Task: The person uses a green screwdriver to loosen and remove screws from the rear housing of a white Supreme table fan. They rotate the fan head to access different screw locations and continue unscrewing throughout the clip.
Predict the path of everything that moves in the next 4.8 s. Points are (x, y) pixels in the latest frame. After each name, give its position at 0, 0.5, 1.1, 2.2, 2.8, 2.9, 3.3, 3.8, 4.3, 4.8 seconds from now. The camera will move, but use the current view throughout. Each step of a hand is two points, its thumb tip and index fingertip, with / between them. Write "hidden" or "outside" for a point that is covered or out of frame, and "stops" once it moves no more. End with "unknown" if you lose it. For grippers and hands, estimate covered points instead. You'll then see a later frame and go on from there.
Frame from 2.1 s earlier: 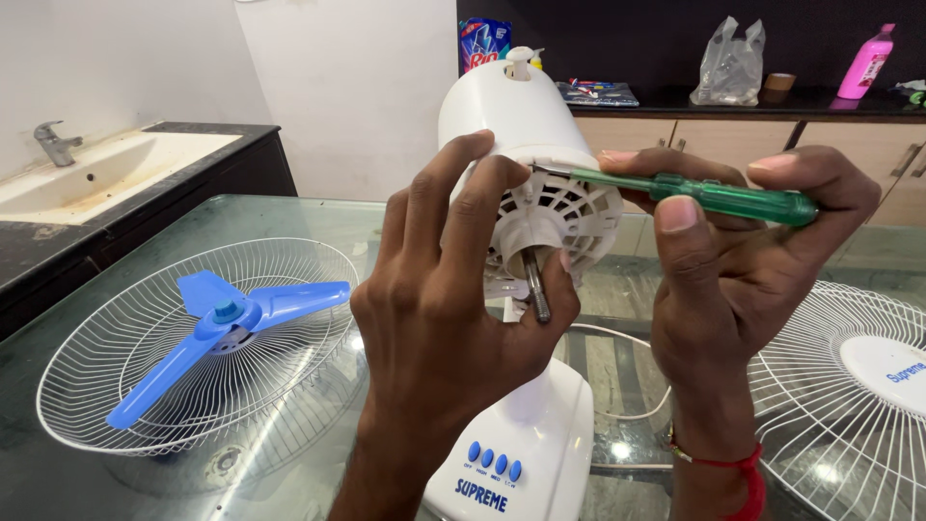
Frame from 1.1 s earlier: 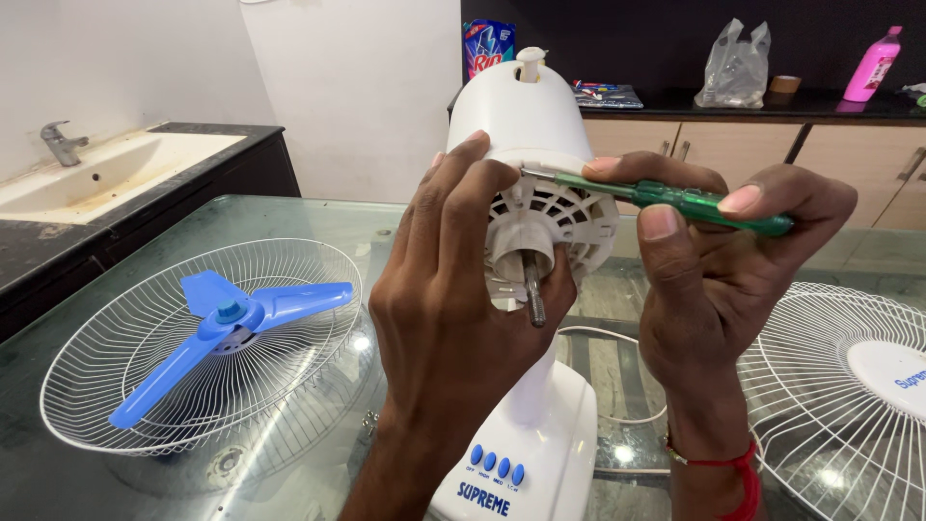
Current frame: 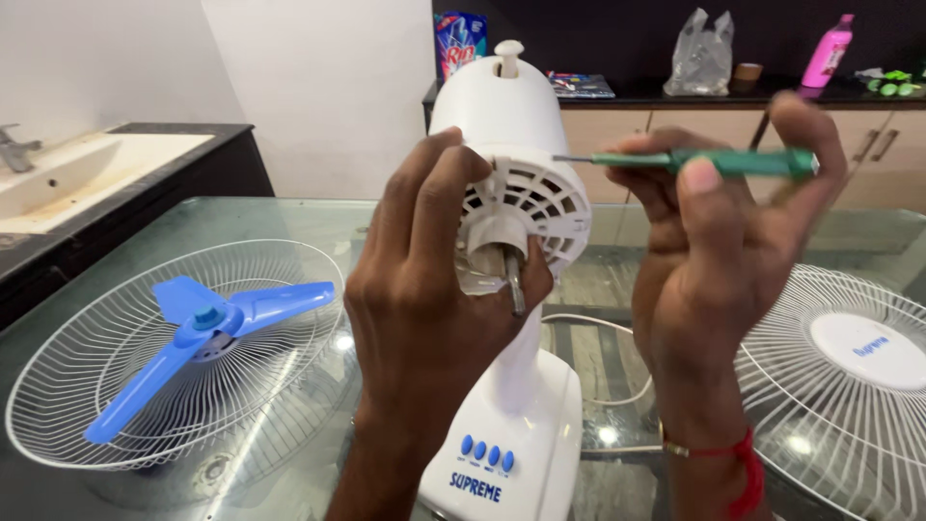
green screwdriver: (683, 161) (537, 51) (513, 60) (491, 65) (477, 71) (478, 84) (480, 97) (487, 100) (487, 103) (504, 81)
white table fan motor head: (509, 168) (508, 178) (503, 185) (499, 191) stops
left hand: (528, 242)/(475, 162) (529, 243)/(473, 167) (531, 265)/(470, 179) (526, 267)/(466, 187) (538, 268)/(474, 183) (536, 267)/(473, 183) (537, 267)/(473, 182) (538, 269)/(473, 183) (540, 266)/(475, 185) (528, 270)/(468, 185)
right hand: (698, 159)/(789, 84) (563, 24)/(547, 34) (526, 44)/outside (494, 34)/outside (455, 25)/(439, 7) (453, 41)/(451, 33) (452, 68)/(457, 64) (457, 61)/(469, 70) (459, 64)/(465, 57) (475, 28)/(482, 17)

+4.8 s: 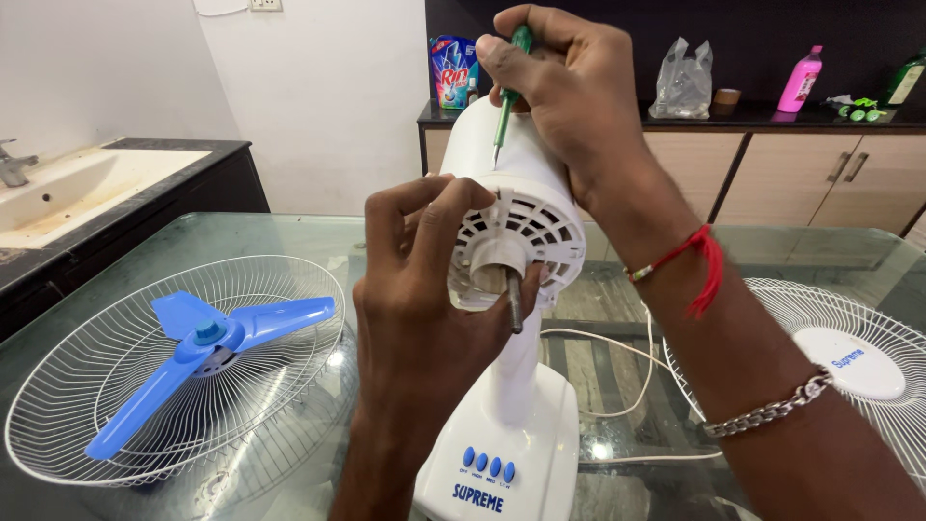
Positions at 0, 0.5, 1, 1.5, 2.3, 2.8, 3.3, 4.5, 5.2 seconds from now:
green screwdriver: (509, 95) (497, 107) (501, 96) (498, 82) (509, 78) (533, 46) (639, 129) (663, 256) (692, 280)
white table fan motor head: (511, 200) (516, 201) (510, 199) (512, 196) (514, 198) (507, 190) (509, 186) (489, 194) (490, 195)
left hand: (536, 271)/(483, 191) (544, 271)/(489, 195) (538, 272)/(485, 193) (540, 269)/(489, 195) (541, 272)/(490, 197) (550, 267)/(493, 187) (559, 280)/(457, 151) (510, 266)/(456, 223) (497, 259)/(451, 216)
right hand: (483, 47)/(489, 37) (468, 69)/(461, 74) (473, 41)/(473, 37) (474, 2)/(493, 41) outside/(508, 48) (516, 33)/(545, 24) (676, 82)/(688, 74) (704, 247)/(700, 247) (723, 287)/(752, 277)

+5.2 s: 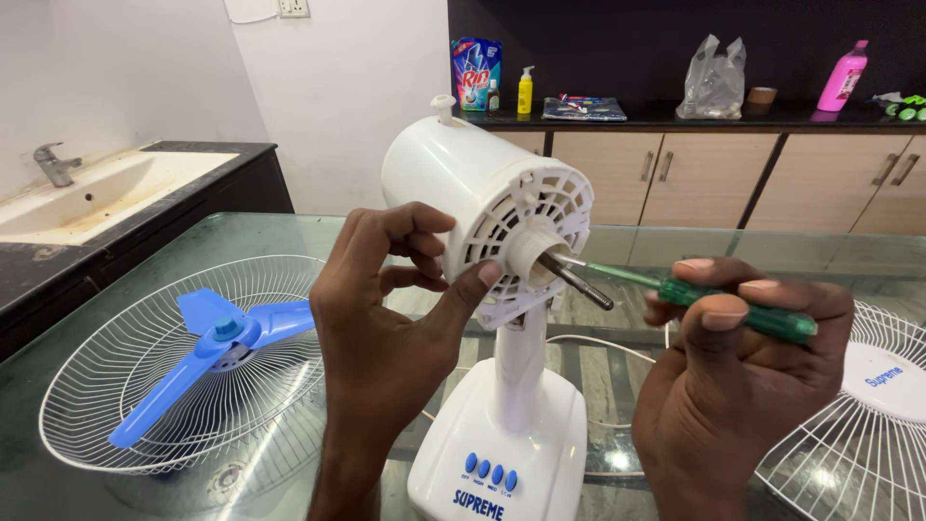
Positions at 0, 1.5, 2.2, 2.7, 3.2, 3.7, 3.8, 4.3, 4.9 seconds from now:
green screwdriver: (686, 294) (524, 316) (396, 363) (469, 350) (512, 382) (568, 373) (567, 373) (562, 366) (547, 369)
white table fan motor head: (489, 205) (468, 222) stops
left hand: (493, 269)/(447, 227) (537, 324)/(530, 295) (439, 378)/(461, 356) (462, 368)/(474, 351) (513, 391)/(512, 378) (501, 349)/(481, 337) (496, 348)/(478, 329) (507, 347)/(491, 327) (505, 343)/(491, 325)
right hand: (715, 303)/(748, 292) (537, 367)/(568, 353) (563, 303)/(597, 271) (536, 314)/(604, 254) (519, 402)/(514, 364) (561, 396)/(556, 354) (562, 395)/(557, 351) (562, 387)/(549, 350) (542, 384)/(545, 363)

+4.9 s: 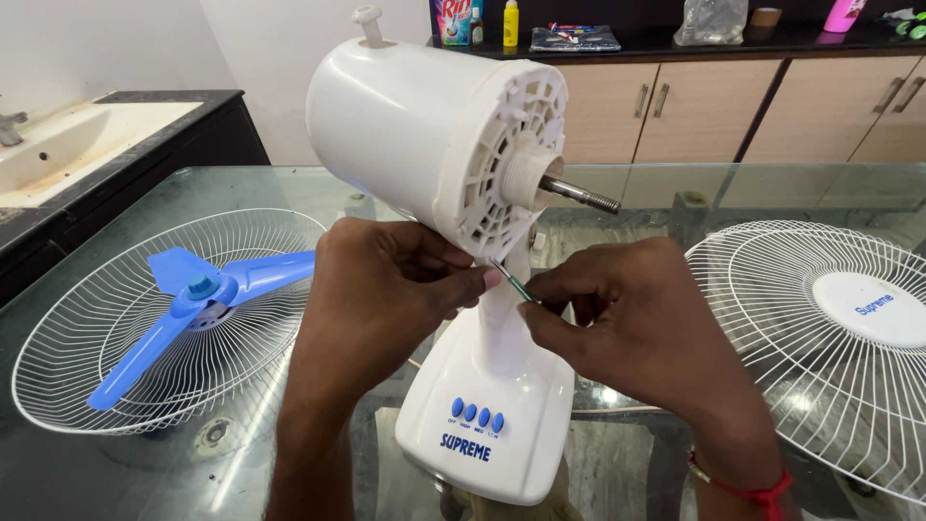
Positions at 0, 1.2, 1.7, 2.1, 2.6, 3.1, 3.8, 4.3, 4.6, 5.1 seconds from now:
green screwdriver: (534, 302) (542, 290) (556, 288) (561, 281) (565, 279) (547, 270) (528, 273) (530, 267) (552, 273) (545, 273)
left hand: (488, 276)/(473, 258) (496, 274)/(471, 264) (494, 271)/(468, 255) (496, 273)/(471, 258) (497, 273)/(468, 256) (493, 263)/(268, 124) (491, 273)/(356, 84) (494, 276)/(360, 76) (493, 273)/(354, 79) (496, 279)/(352, 85)
right hand: (529, 318)/(532, 296) (522, 300)/(522, 278) (537, 291)/(523, 274) (544, 286)/(538, 277) (542, 280)/(533, 265) (542, 279)/(540, 268) (533, 284)/(529, 273) (540, 279)/(514, 249) (523, 276)/(510, 264) (510, 275)/(496, 277)

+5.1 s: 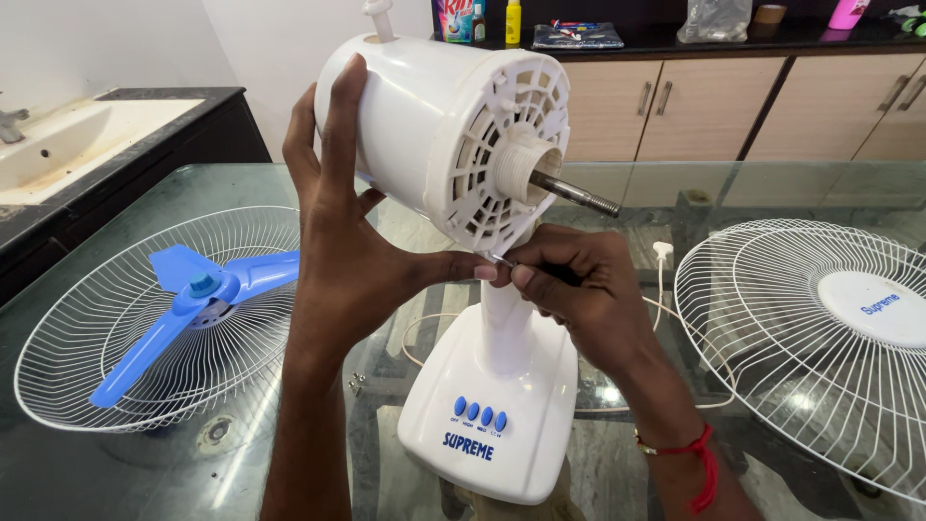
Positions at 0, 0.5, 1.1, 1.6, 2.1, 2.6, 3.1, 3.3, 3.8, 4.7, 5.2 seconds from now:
green screwdriver: (550, 271) (552, 272) (517, 265) (513, 261) (561, 300) (564, 295) (564, 288) (563, 282) (552, 282) (540, 277) (541, 277)
white table fan motor head: (446, 137) (449, 137) (454, 130) (458, 128) (460, 130) (461, 133) (452, 131) (456, 131) (456, 132) (467, 127) (470, 126)
left hand: (500, 276)/(355, 78) (485, 290)/(339, 67) (503, 268)/(353, 88) (498, 265)/(357, 89) (495, 276)/(359, 91) (501, 274)/(357, 91) (496, 268)/(353, 87) (500, 268)/(354, 88) (503, 272)/(356, 90) (483, 265)/(364, 74) (493, 267)/(365, 79)
right hand: (514, 272)/(500, 274) (518, 274)/(505, 265) (543, 293)/(510, 250) (544, 295)/(511, 248) (535, 304)/(510, 264) (538, 296)/(513, 262) (528, 287)/(509, 258) (523, 289)/(514, 255) (524, 281)/(524, 280) (518, 278)/(518, 284) (518, 281)/(525, 281)

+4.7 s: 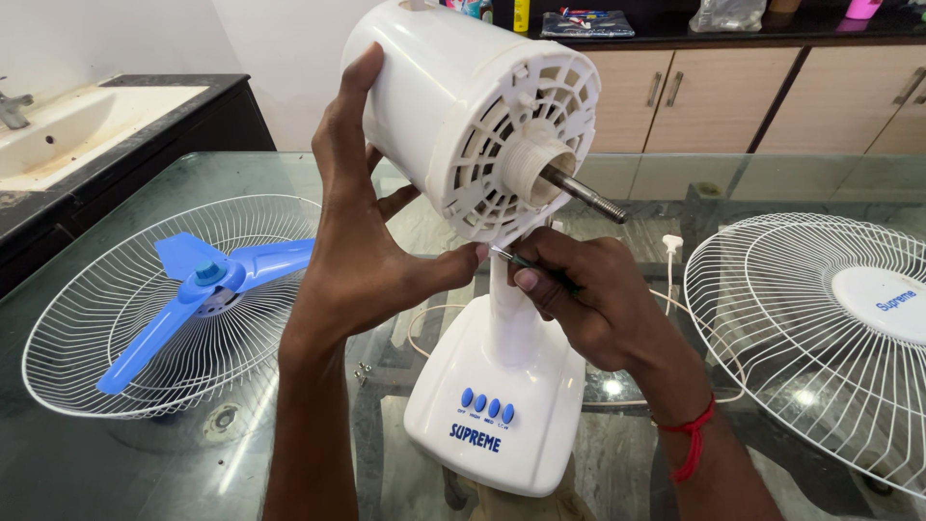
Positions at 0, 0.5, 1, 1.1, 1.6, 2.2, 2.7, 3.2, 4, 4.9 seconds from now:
green screwdriver: (544, 271) (545, 271) (555, 278) (539, 270) (538, 269) (546, 270) (548, 268) (540, 270) (547, 269) (588, 271)
left hand: (486, 257)/(366, 58) (496, 260)/(367, 64) (497, 260)/(357, 75) (497, 259)/(357, 77) (495, 260)/(358, 81) (494, 255)/(352, 71) (524, 274)/(359, 69) (520, 269)/(364, 67) (474, 263)/(369, 67) (501, 257)/(342, 79)
right hand: (522, 271)/(522, 277) (521, 275)/(529, 275) (535, 284)/(546, 291) (533, 285)/(539, 283) (531, 283)/(529, 268) (527, 276)/(519, 298) (522, 276)/(519, 296) (517, 277)/(500, 281) (519, 278)/(504, 284) (547, 278)/(554, 245)

